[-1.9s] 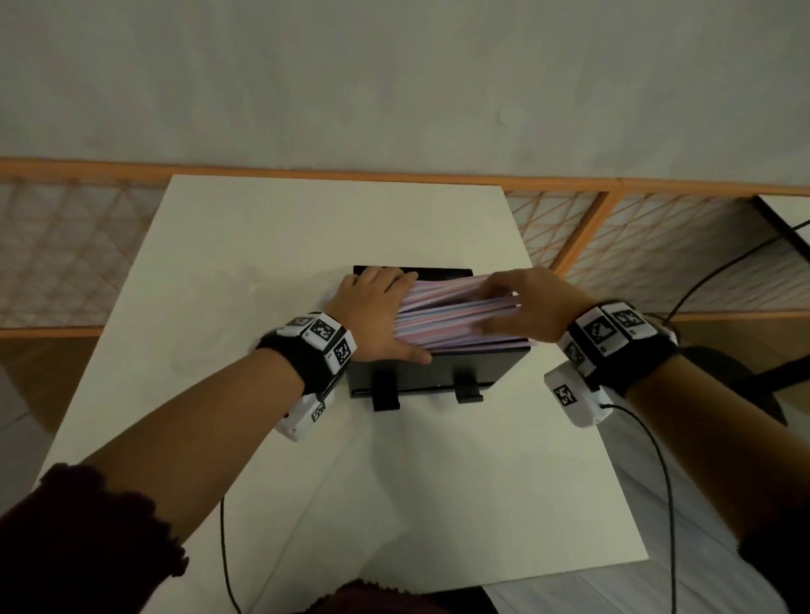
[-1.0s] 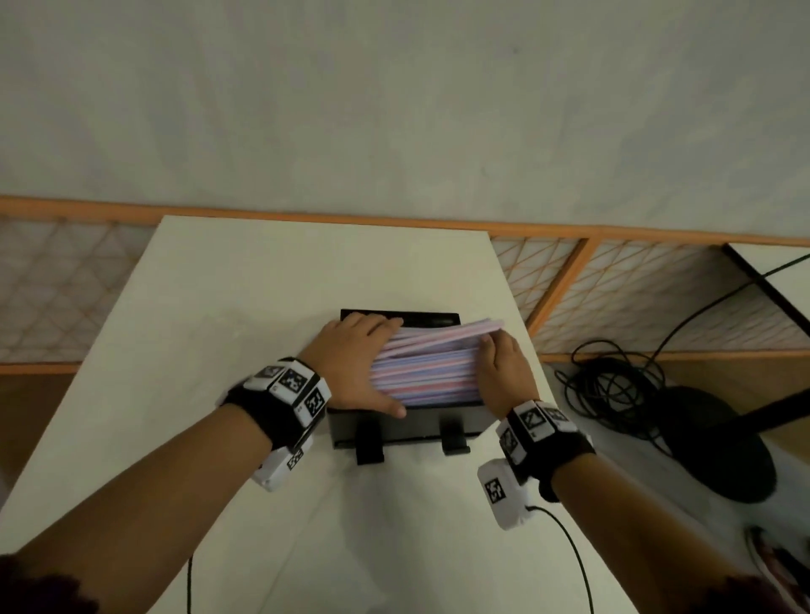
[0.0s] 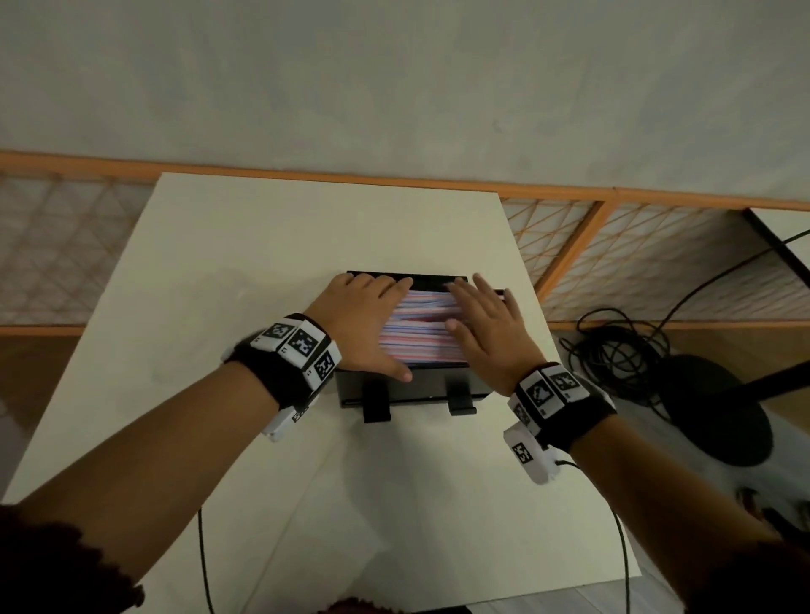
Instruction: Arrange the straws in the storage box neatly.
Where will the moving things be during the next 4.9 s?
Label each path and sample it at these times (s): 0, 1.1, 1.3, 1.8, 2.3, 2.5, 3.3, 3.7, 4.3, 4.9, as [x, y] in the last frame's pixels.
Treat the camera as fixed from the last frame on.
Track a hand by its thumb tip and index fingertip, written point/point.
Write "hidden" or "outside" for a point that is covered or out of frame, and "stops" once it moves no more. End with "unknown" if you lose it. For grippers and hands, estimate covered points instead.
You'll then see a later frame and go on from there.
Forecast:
large bundle of pink and blue striped straws: [419, 327] [434, 330] [428, 329] [418, 327] [417, 328] [420, 326] [424, 322] [424, 318] [444, 316] [457, 315]
left hand: [414, 375]/[410, 275] [414, 374]/[401, 283] [413, 373]/[400, 284] [413, 370]/[396, 286] [414, 372]/[395, 286] [412, 374]/[392, 288] [410, 376]/[390, 288] [410, 376]/[391, 287] [446, 369]/[404, 291] [432, 351]/[401, 295]
right hand: [451, 318]/[450, 282] [498, 269]/[515, 288] [480, 275]/[474, 287] [478, 275]/[468, 288] [480, 275]/[455, 299] [485, 279]/[477, 301] [463, 278]/[458, 303] [469, 273]/[479, 295] [492, 266]/[467, 293] [561, 270]/[540, 283]

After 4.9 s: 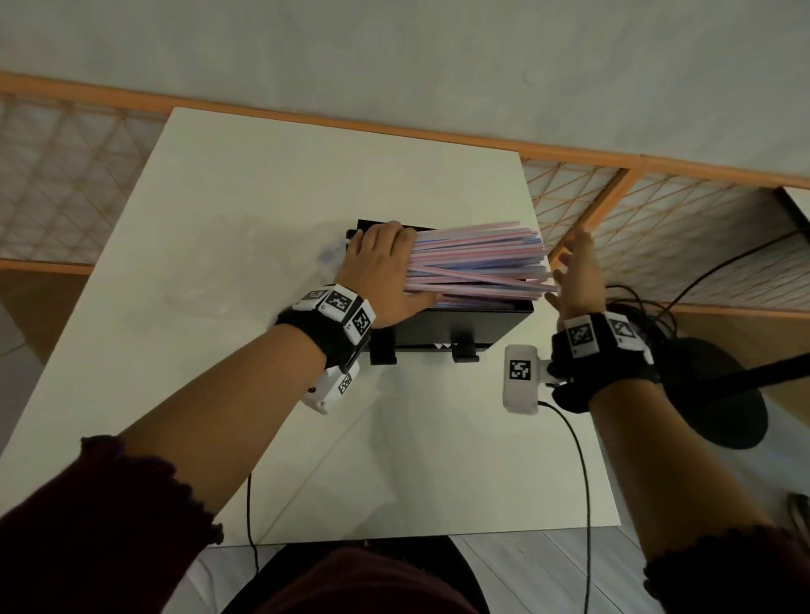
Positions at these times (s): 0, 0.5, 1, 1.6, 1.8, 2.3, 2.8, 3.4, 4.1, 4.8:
large bundle of pink and blue striped straws: [466, 263] [450, 268] [446, 267] [437, 267] [451, 266] [455, 265] [455, 265] [446, 269] [429, 273] [429, 292]
black storage box: [440, 325] [440, 325] [440, 325] [440, 325] [440, 325] [440, 325] [440, 325] [440, 325] [418, 338] [411, 353]
flat black box lid: [392, 224] [392, 224] [392, 224] [392, 224] [392, 224] [392, 224] [392, 224] [392, 224] [392, 224] [421, 243]
single pink striped straw: hidden hidden hidden [418, 337] [418, 337] [418, 337] [445, 453] [480, 164] hidden hidden
left hand: [438, 295]/[411, 241] [434, 282]/[401, 232] [387, 232]/[376, 206] [381, 213]/[361, 190] [452, 293]/[445, 228] [439, 292]/[439, 242] [438, 291]/[439, 242] [430, 293]/[427, 255] [437, 305]/[422, 233] [419, 316]/[414, 254]
right hand: [577, 221]/[554, 237] [536, 225]/[517, 235] [546, 224]/[523, 223] [510, 236]/[502, 238] [504, 237]/[496, 239] [501, 239]/[505, 230] [408, 425]/[429, 411] [470, 227]/[445, 225] [428, 261]/[421, 251] [496, 254]/[478, 261]

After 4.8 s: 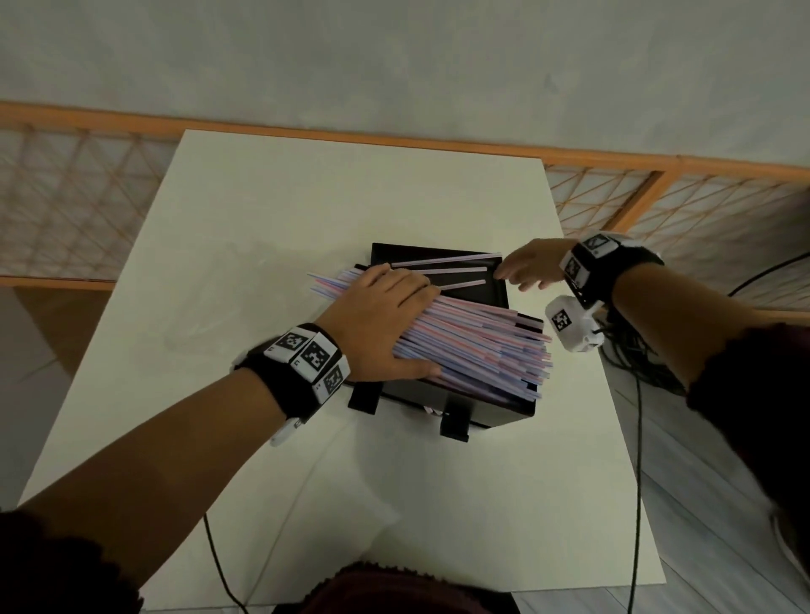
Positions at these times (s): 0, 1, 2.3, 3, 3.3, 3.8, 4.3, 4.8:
large bundle of pink and blue striped straws: [449, 335] [433, 362] [454, 305] [439, 320] [436, 317] [422, 317] [427, 314] [435, 319]
black storage box: [430, 394] [408, 420] [454, 378] [437, 388] stops
flat black box lid: [439, 272] [456, 304] [488, 293] stops
few loose striped straws: [449, 270] [458, 309] [469, 219] [442, 316] [435, 319] [423, 305] hidden hidden
left hand: [439, 365]/[433, 291] [408, 384]/[425, 305] [465, 342]/[425, 270] [430, 329]/[417, 265] [440, 318]/[426, 263] [315, 295]/[332, 247] [365, 268]/[363, 255] [444, 378]/[422, 268]
right hand: [521, 282]/[502, 288] [499, 347]/[486, 313] [520, 235]/[505, 229] [481, 309]/[462, 279] [461, 306]/[453, 274] [463, 297]/[454, 281] [465, 301]/[457, 275] [457, 306]/[449, 283]

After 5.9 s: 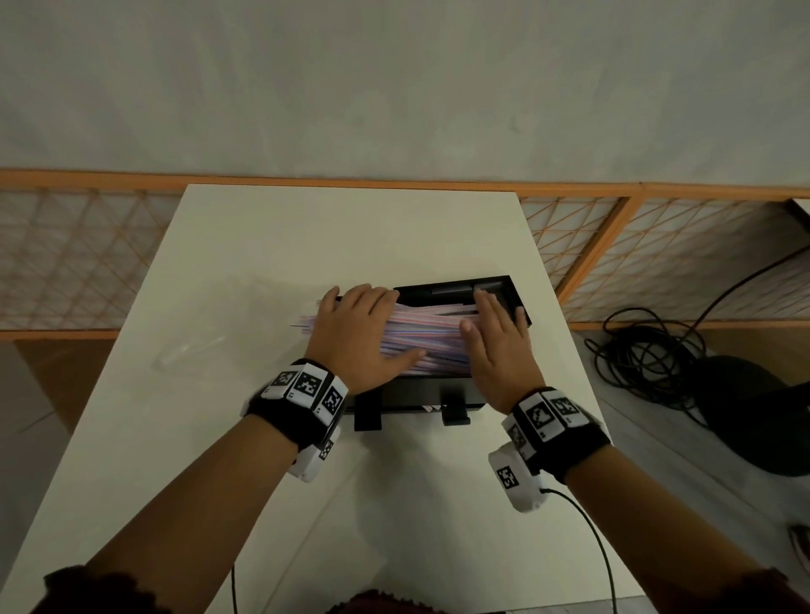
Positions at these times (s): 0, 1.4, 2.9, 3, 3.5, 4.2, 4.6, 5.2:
large bundle of pink and blue striped straws: [425, 337] [398, 336] [426, 322] [424, 323] [424, 324] [442, 321] [446, 324] [444, 329]
left hand: [422, 350]/[396, 297] [408, 326]/[376, 285] [433, 389]/[408, 294] [434, 388]/[408, 293] [437, 387]/[409, 292] [444, 343]/[410, 295] [447, 348]/[415, 292] [444, 354]/[413, 305]
right hand: [468, 321]/[472, 293] [425, 348]/[414, 314] [458, 278]/[466, 306] [460, 275]/[469, 302] [465, 285]/[465, 298] [535, 278]/[515, 304] [511, 282]/[506, 284] [503, 395]/[502, 400]

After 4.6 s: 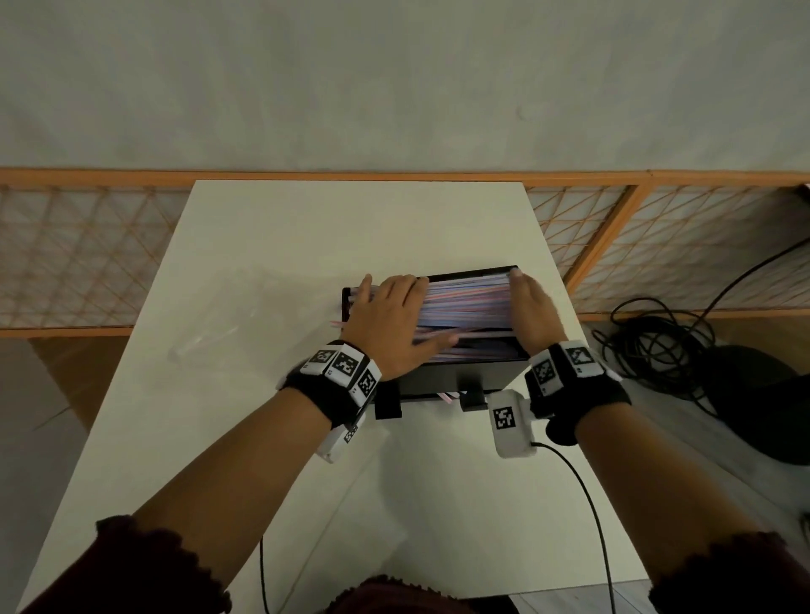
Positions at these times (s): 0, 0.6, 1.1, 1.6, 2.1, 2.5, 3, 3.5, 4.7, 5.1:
large bundle of pink and blue striped straws: [456, 313] [454, 317] [456, 316] [455, 318] [458, 325] [457, 327] [457, 327] [458, 327] [458, 340] [460, 343]
black storage box: [443, 375] [443, 375] [443, 377] [443, 377] [448, 386] [445, 387] [439, 389] [438, 389] [435, 401] [434, 404]
small handful of striped straws: [447, 398] [447, 398] [447, 398] [451, 396] [444, 404] [441, 422] [430, 418] [421, 416] [438, 459] [443, 451]
left hand: [458, 336]/[425, 282] [455, 343]/[423, 295] [451, 339]/[425, 289] [451, 339]/[425, 291] [453, 342]/[430, 293] [453, 344]/[430, 293] [452, 344]/[429, 294] [452, 345]/[429, 295] [451, 358]/[431, 303] [451, 365]/[430, 307]
right hand: [520, 270]/[515, 272] [514, 382]/[513, 387] [446, 396]/[440, 396] [453, 395]/[447, 397] [453, 410]/[445, 404] [461, 438]/[449, 436] [463, 434]/[488, 431] [409, 424]/[431, 414] [437, 479]/[438, 487] [443, 464]/[437, 468]

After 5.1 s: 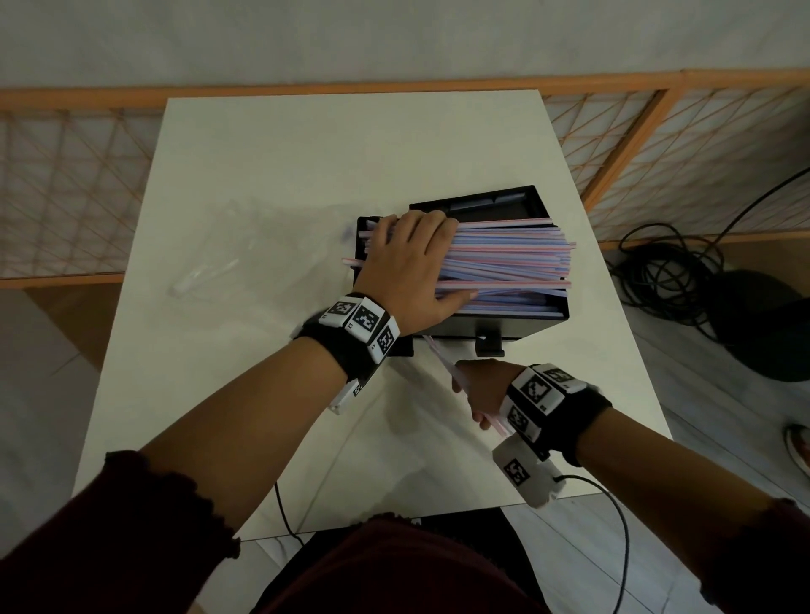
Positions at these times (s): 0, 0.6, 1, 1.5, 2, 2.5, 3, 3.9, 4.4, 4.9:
large bundle of pink and blue striped straws: [481, 266] [471, 261] [459, 254] [434, 258] [442, 252] [454, 258] [456, 301] [458, 301] [475, 258] [450, 264]
black storage box: [466, 324] [460, 319] [460, 319] [460, 319] [460, 319] [456, 313] [427, 349] [423, 354] [458, 322] [444, 325]
small handful of striped straws: [461, 379] [449, 163] [426, 209] hidden hidden hidden hidden hidden hidden hidden
pair of pink striped straws: hidden hidden hidden hidden hidden [427, 198] [427, 198] [429, 212] [414, 144] [402, 219]
left hand: [472, 289]/[447, 229] [475, 285]/[448, 228] [461, 284]/[445, 213] [355, 211]/[346, 202] [411, 227]/[407, 206] [462, 315]/[447, 209] [424, 344]/[440, 250] [425, 341]/[442, 245] [478, 255]/[439, 218] [443, 251]/[431, 229]
right hand: [461, 390]/[456, 394] [503, 240]/[482, 246] [493, 228]/[469, 218] [479, 235]/[462, 216] [464, 234]/[464, 211] [467, 218]/[456, 220] [505, 195]/[495, 183] [453, 220]/[454, 219] [483, 176]/[484, 190] [466, 251]/[456, 214]

